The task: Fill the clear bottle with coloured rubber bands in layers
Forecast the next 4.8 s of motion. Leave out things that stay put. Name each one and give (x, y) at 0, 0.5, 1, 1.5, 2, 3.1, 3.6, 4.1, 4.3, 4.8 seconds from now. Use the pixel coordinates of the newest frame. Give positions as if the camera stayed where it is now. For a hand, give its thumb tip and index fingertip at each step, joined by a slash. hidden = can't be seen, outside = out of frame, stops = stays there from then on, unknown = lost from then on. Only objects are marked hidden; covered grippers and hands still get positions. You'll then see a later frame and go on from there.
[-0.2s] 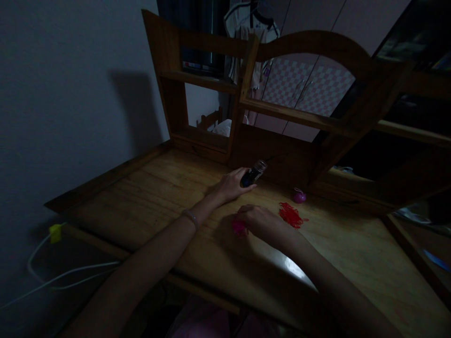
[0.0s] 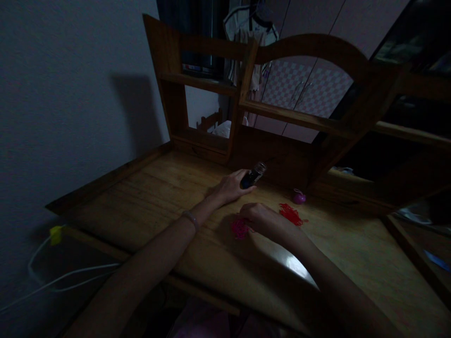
clear plastic bottle: (252, 176) (254, 179) (260, 185) (258, 188) (260, 190) (261, 194) stops
bunch of pink rubber bands: (242, 226) (250, 217) (282, 173) (269, 171) (271, 174) (273, 182) (274, 185) stops
left hand: (254, 188)/(252, 174) (256, 191)/(255, 177) (260, 199)/(263, 185) (262, 201)/(264, 186) (263, 205)/(267, 187) (264, 209)/(269, 193) stops
right hand: (249, 220)/(244, 226) (251, 212)/(245, 212) (287, 173)/(283, 169) (276, 175)/(272, 170) (277, 177)/(273, 173) (281, 186)/(279, 187) (280, 186)/(278, 187) (283, 185)/(276, 185) (281, 185)/(277, 185) (285, 179)/(280, 177)

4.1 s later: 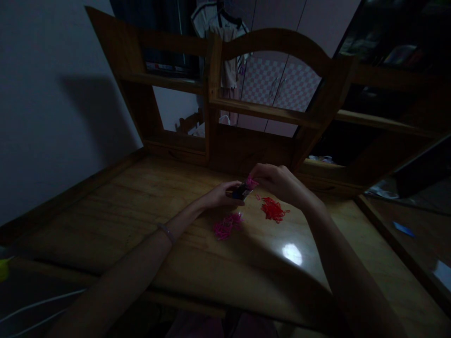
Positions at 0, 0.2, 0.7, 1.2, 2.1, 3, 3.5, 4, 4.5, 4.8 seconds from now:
clear plastic bottle: (241, 192) (241, 192) (242, 191) (241, 191) (242, 187) (239, 184) (239, 184) (223, 169) (229, 170) (229, 170)
bunch of pink rubber bands: (250, 182) (251, 182) (251, 182) (247, 183) (244, 181) (243, 180) (243, 180) (226, 163) (232, 164) (232, 165)
left hand: (245, 205)/(248, 189) (245, 206)/(248, 189) (245, 206)/(248, 190) (245, 205)/(248, 187) (243, 201)/(245, 186) (242, 196)/(242, 180) (244, 198)/(243, 181) (232, 176)/(226, 166) (236, 181)/(230, 169) (236, 182)/(230, 169)
right hand: (259, 179)/(252, 181) (257, 180)/(253, 181) (258, 174)/(254, 173) (254, 177)/(262, 192) (273, 162)/(271, 166) (265, 167)/(264, 164) (257, 171)/(251, 170) (232, 224)/(235, 214) (225, 236)/(219, 223) (226, 230)/(220, 227)

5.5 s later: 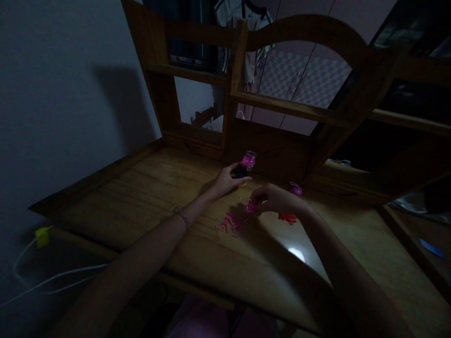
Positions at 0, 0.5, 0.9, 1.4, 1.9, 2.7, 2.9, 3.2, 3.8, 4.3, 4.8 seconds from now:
clear plastic bottle: (244, 167) (246, 171) (257, 184) (260, 194) stops
bunch of pink rubber bands: (247, 161) (251, 166) (261, 181) (264, 189) (264, 190) hidden hidden hidden hidden hidden hidden
bunch of pink rubber bands: (251, 207) (262, 195) (284, 173) (273, 175) (271, 182) (270, 184) stops
left hand: (251, 179)/(247, 165) (251, 183)/(248, 166) (260, 200)/(261, 182) (259, 210)/(266, 193) stops
right hand: (257, 210)/(251, 209) (265, 201)/(261, 197) (285, 176)/(281, 171) (276, 177)/(272, 173) (275, 183)/(273, 179) (279, 187)/(270, 182) (280, 185)/(271, 183) (281, 184)/(275, 184) (284, 184)/(272, 184) (282, 184)/(272, 185) (275, 177)/(274, 177)

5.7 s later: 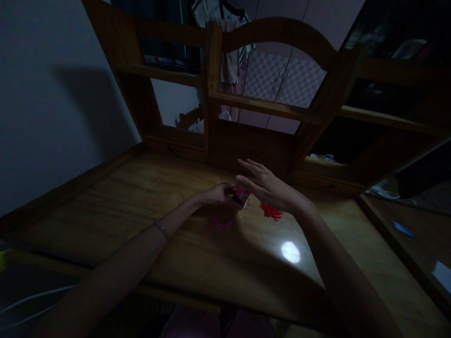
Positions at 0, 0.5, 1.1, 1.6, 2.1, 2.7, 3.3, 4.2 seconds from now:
clear plastic bottle: (240, 196) (240, 198) (241, 196) (239, 184) (221, 163) (224, 166) (225, 166) (228, 168)
bunch of pink rubber bands: (242, 192) (240, 194) (243, 191) (240, 178) (220, 156) (223, 158) (224, 159) (228, 162)
left hand: (242, 210)/(248, 195) (241, 209)/(247, 196) (241, 209)/(248, 194) (239, 199)/(245, 184) (227, 170)/(225, 161) (229, 173)/(228, 164) (230, 174)/(229, 164) (232, 178)/(233, 167)
right hand: (240, 184)/(238, 191) (238, 188)/(241, 198) (244, 178)/(239, 180) (271, 153)/(262, 163) (243, 211)/(240, 208) (229, 212)/(223, 215) (231, 237)/(224, 213) (221, 228)/(223, 226)

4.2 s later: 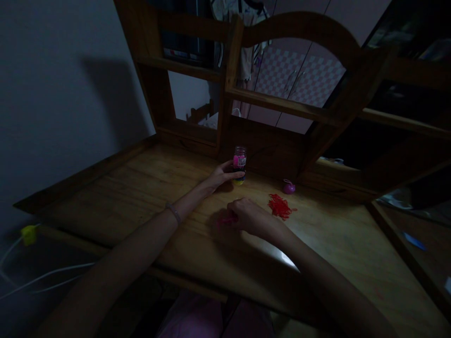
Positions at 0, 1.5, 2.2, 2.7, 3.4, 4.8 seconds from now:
clear plastic bottle: (239, 164) (250, 186) (251, 187) (251, 187) (250, 189) (221, 152)
bunch of pink rubber bands: (229, 219) (263, 176) (265, 178) (260, 180) (256, 186) (219, 143)
left hand: (243, 175)/(244, 164) (251, 200)/(256, 185) (251, 202)/(257, 186) (251, 202)/(257, 185) (252, 203)/(257, 187) (229, 157)/(223, 150)
right hand: (230, 223)/(232, 221) (266, 175)/(259, 178) (271, 180)/(267, 176) (269, 177)/(265, 175) (259, 173)/(258, 172) (242, 205)/(244, 209)

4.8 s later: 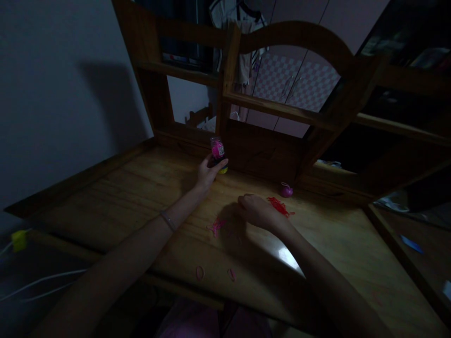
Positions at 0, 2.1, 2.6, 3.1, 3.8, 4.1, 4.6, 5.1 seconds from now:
clear plastic bottle: (219, 155) (225, 160) (228, 160) (230, 161) (232, 162) (233, 164) stops
bunch of pink rubber bands: (217, 146) (226, 151) (228, 151) (232, 153) (234, 155) (235, 156) stops
left hand: (227, 161)/(221, 154) (233, 166)/(228, 157) (234, 168)/(229, 158) (236, 170)/(233, 160) (237, 172)/(234, 161) (238, 173)/(235, 162) stops

